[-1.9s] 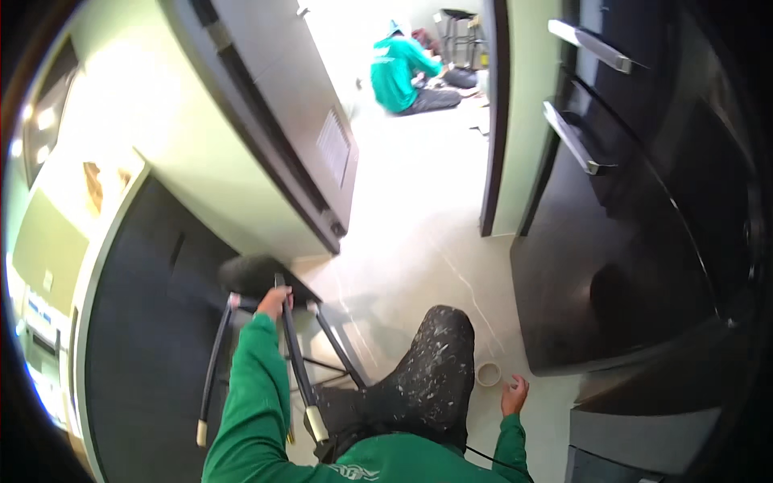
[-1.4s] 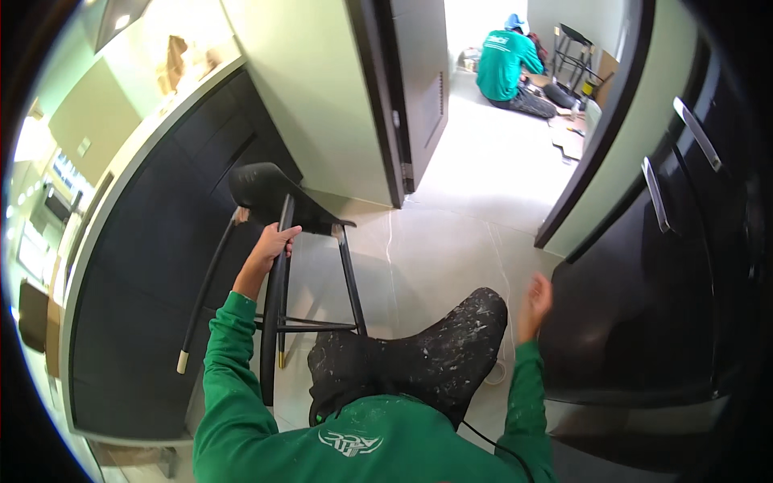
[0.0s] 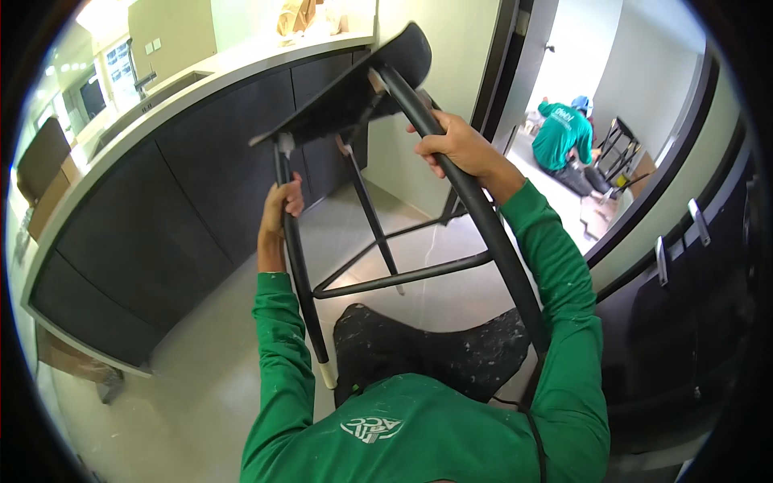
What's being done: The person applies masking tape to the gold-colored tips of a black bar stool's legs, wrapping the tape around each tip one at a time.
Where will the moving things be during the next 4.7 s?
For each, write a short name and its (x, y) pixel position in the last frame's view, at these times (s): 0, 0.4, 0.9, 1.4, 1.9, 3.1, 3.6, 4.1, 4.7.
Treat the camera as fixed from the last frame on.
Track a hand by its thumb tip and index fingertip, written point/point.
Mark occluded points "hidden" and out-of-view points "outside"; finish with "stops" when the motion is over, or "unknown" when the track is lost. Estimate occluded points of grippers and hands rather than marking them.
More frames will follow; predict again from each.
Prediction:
black bar stool with gold leg tips: (368, 199) (396, 176) (412, 176) (410, 217) (420, 223) (445, 219) (478, 210) (475, 207) (462, 200)
roll of masking tape: (485, 391) (485, 391) (485, 391) (485, 391) (485, 391) (485, 391) (485, 391) (494, 389) (570, 327)
left hand: (292, 184)/(296, 178) (330, 172)/(334, 174) (362, 195)/(366, 198) (398, 265)/(401, 272) (388, 283)/(392, 291) (394, 281)/(392, 276) (539, 285)/(515, 278) (539, 291)/(521, 285) (531, 285)/(529, 273)
right hand: (416, 148)/(408, 134) (421, 117)/(419, 116) (410, 110)/(415, 109) (417, 189)/(421, 177) (402, 227)/(404, 212) (502, 253)/(513, 237) (481, 385)/(492, 380) (489, 388)/(493, 388) (563, 329)/(565, 328)

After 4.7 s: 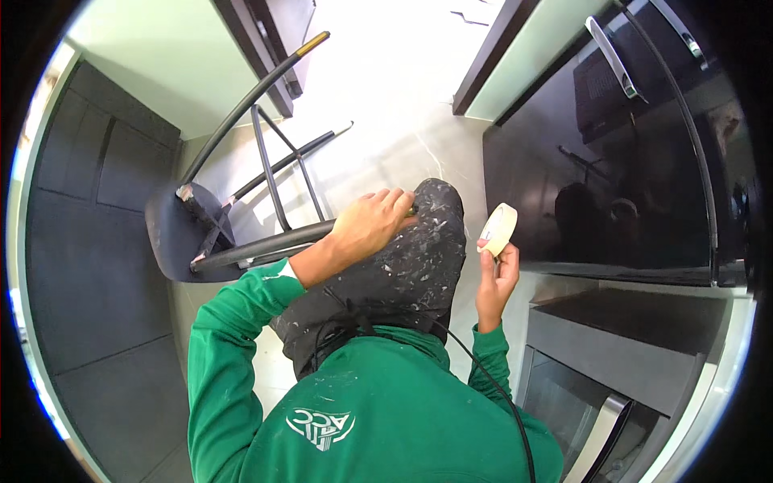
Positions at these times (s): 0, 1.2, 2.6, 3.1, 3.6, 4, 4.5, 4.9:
black bar stool with gold leg tips: (266, 175) (258, 185) (275, 212) stops
roll of masking tape: (498, 229) (443, 264) (380, 293) (368, 298) stops
left hand: (417, 223)/(406, 203) (415, 233)/(421, 194) (374, 190)/(372, 193) (376, 195)/(377, 198) (375, 200)/(375, 202) stops
right hand: (487, 252)/(489, 243) (443, 280)/(444, 264) (383, 297)/(385, 261) (373, 308)/(378, 270) (376, 312)/(379, 275) stops

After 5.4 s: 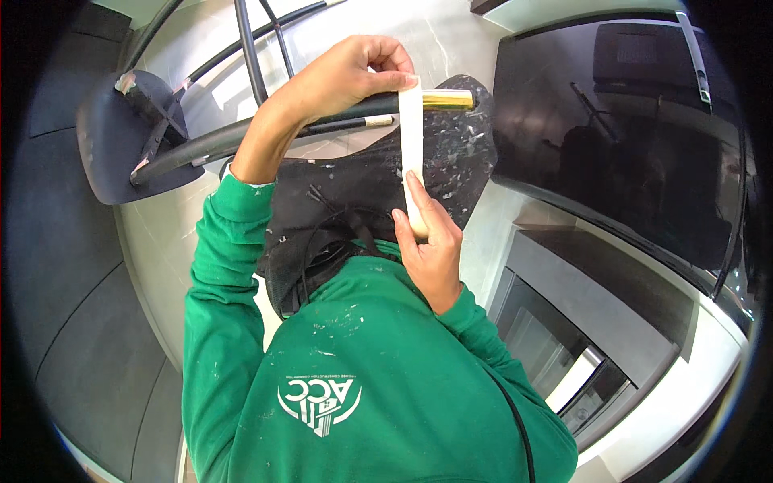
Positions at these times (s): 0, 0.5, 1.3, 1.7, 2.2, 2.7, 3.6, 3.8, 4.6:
black bar stool with gold leg tips: (255, 78) (255, 78) (255, 93) (238, 134) (238, 138) (238, 138) (240, 135) (254, 122) (255, 54)
roll of masking tape: (417, 214) (415, 208) (405, 181) (402, 151) (390, 160) (390, 148) (390, 112) (394, 122) (414, 53)
left hand: (413, 84)/(405, 85) (403, 70)/(408, 57) (410, 81)/(395, 83) (414, 76)/(398, 80) (413, 76)/(394, 84) (414, 76)/(393, 86) (408, 84)/(394, 91) (414, 96)/(402, 89) (415, 146)/(397, 105)
right hand: (397, 212)/(412, 171) (397, 206)/(412, 167) (401, 189)/(435, 140) (409, 133)/(410, 121) (404, 123)/(409, 125) (405, 116)/(410, 119) (395, 101)/(408, 91) (397, 99)/(396, 92) (421, 73)/(388, 55)

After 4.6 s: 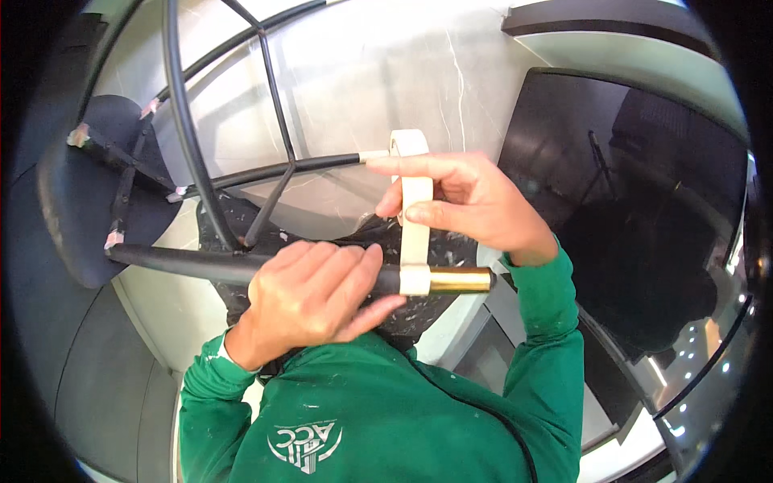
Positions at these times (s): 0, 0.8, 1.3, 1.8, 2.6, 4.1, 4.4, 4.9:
black bar stool with gold leg tips: (193, 157) (224, 164) (220, 171) (213, 184) (218, 183) (218, 182) (225, 184) (219, 183)
roll of masking tape: (409, 173) (425, 147) (456, 177) (491, 265) (468, 152) (519, 218) (488, 169) (477, 146)
left hand: (388, 296)/(373, 252) (391, 284)/(365, 253) (394, 279)/(369, 248) (391, 289)/(382, 250) (402, 292)/(394, 247) (407, 298)/(407, 245) (407, 292)/(406, 253) (405, 295)/(404, 251)
right hand: (412, 216)/(373, 166) (388, 234)/(367, 199) (391, 280)/(369, 257) (401, 330)/(382, 328) (441, 229)/(408, 198) (429, 326)/(399, 290) (441, 268)/(387, 235) (443, 235)/(397, 198)

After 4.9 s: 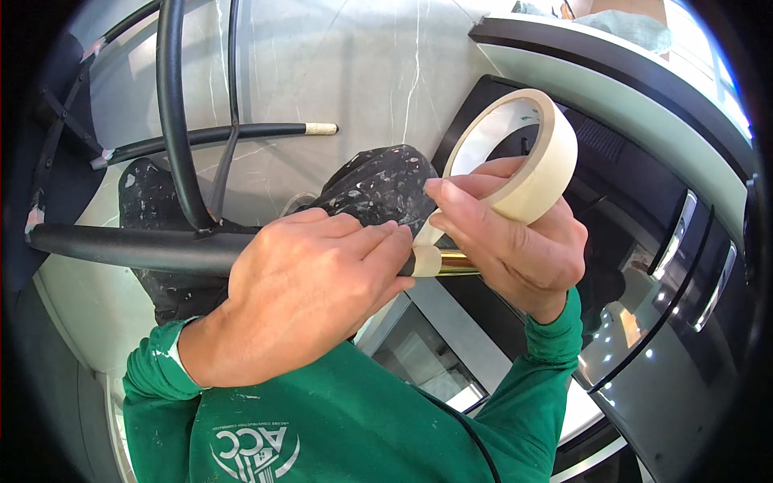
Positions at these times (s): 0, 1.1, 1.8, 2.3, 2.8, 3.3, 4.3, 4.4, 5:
black bar stool with gold leg tips: (178, 149) (178, 155) (179, 153) (176, 150) (176, 161) (166, 177) (130, 168) (130, 168) (167, 120)
roll of masking tape: (510, 159) (528, 183) (516, 158) (532, 186) (496, 303) (544, 234) (549, 185) (521, 140) (408, 143)
left hand: (393, 288)/(399, 244) (397, 289)/(406, 237) (391, 287)/(399, 241) (390, 286)/(389, 247) (386, 287)/(401, 233) (393, 281)/(393, 244) (433, 257)/(413, 232) (436, 232)/(411, 222) (431, 195)/(404, 219)
right hand: (452, 233)/(431, 195) (464, 233)/(450, 194) (439, 206)/(449, 152) (454, 238)/(448, 201) (409, 329)/(383, 342) (445, 282)/(449, 290) (533, 241)/(610, 76) (501, 182)/(570, 36) (424, 238)/(447, 147)

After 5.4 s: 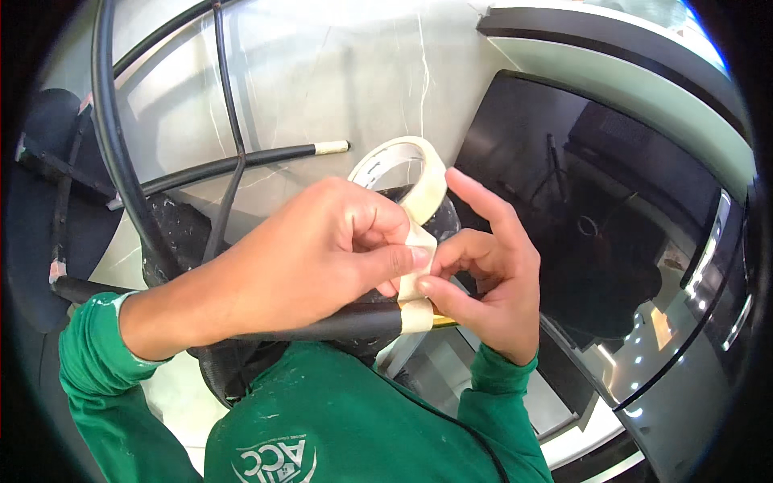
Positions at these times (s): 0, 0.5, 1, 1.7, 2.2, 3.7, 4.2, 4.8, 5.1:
black bar stool with gold leg tips: (151, 187) (154, 179) (156, 181) (152, 183) (156, 181) (143, 191) (139, 204) (143, 213) (144, 212)
roll of masking tape: (399, 184) (384, 186) (394, 186) (398, 178) (391, 191) (414, 221) (421, 231) (425, 232) (427, 244)
left hand: (428, 263)/(412, 280) (413, 280)/(400, 287) (409, 279)/(392, 282) (411, 272)/(393, 281) (392, 281)/(397, 270) (349, 278)/(375, 258) (343, 284)/(371, 262) (339, 282)/(373, 264) (334, 287)/(372, 270)
right hand: (423, 283)/(452, 176) (411, 293)/(447, 189) (418, 292)/(460, 189) (422, 289)/(464, 190) (415, 295)/(452, 206) (427, 304)/(497, 291) (425, 312)/(498, 305) (424, 310)/(495, 310) (425, 313)/(493, 315)

